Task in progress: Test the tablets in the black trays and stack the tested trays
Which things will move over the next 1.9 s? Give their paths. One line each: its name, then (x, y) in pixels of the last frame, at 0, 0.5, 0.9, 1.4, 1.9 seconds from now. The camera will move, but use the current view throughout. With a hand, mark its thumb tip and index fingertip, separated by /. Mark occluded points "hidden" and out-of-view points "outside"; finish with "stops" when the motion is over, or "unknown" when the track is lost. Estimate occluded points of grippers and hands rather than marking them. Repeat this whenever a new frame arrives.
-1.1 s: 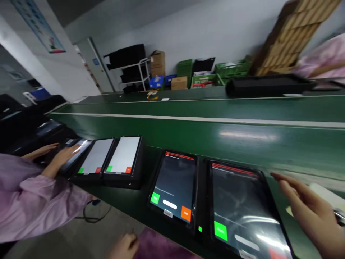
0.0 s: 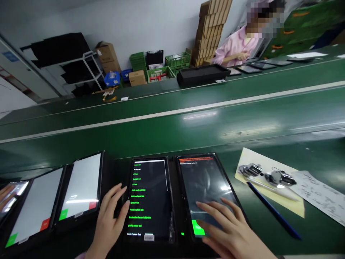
left hand: (125, 202)/(125, 189) (136, 179)/(141, 174) (141, 171)/(143, 165) (140, 172)/(143, 165) (124, 177)/(123, 168)
right hand: (204, 231)/(198, 222) (189, 175)/(186, 173) (189, 164)/(185, 163) (189, 163)/(184, 163) (215, 160)/(213, 149)

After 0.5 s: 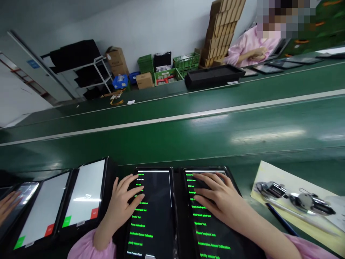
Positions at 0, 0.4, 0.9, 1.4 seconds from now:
left hand: (138, 190)/(143, 184) (143, 181)/(146, 174) (143, 182)/(146, 175) (126, 187)/(126, 176)
right hand: (195, 191)/(192, 188) (195, 178)/(191, 175) (196, 177)/(190, 175) (225, 174)/(223, 160)

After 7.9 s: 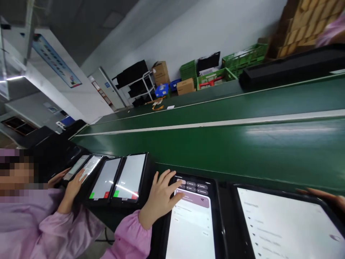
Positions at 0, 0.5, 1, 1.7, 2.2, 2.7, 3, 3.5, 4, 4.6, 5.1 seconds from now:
black tray with two tablets: hidden (226, 202) (223, 156) (318, 154) stops
clear screen film with label: hidden hidden outside outside outside (294, 257) (285, 248) (271, 197) (278, 194) (284, 202) (287, 197)
left hand: (181, 192)/(183, 181) outside/(156, 219) (179, 166)/(175, 155) (176, 174)/(178, 171) unknown

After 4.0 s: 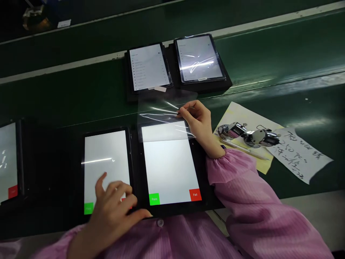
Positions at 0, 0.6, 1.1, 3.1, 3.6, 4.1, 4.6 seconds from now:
clear screen film with label: (165, 115) (168, 120) (171, 115) (175, 162) stops
clear screen film with label: (107, 167) (107, 167) (107, 167) (116, 171) (107, 106) (106, 110) (101, 126)
left hand: (143, 196)/(130, 203) (120, 133)/(121, 131) (120, 133)/(121, 132) (83, 149)/(85, 135) (61, 146)/(74, 139) (61, 147)/(74, 142) (61, 148)/(74, 145)
right hand: (179, 108)/(184, 110) (189, 113)/(192, 115) (195, 109)/(198, 110) (112, 197)/(112, 200) (102, 92)/(108, 92) (100, 103)/(100, 99) (92, 130)/(94, 123)

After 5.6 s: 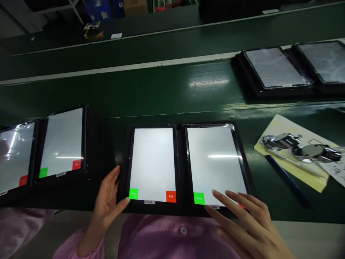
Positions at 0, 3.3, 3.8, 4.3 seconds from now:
left hand: (125, 192)/(115, 169) (126, 181)/(121, 164) (125, 187)/(119, 170) (121, 173)/(115, 158)

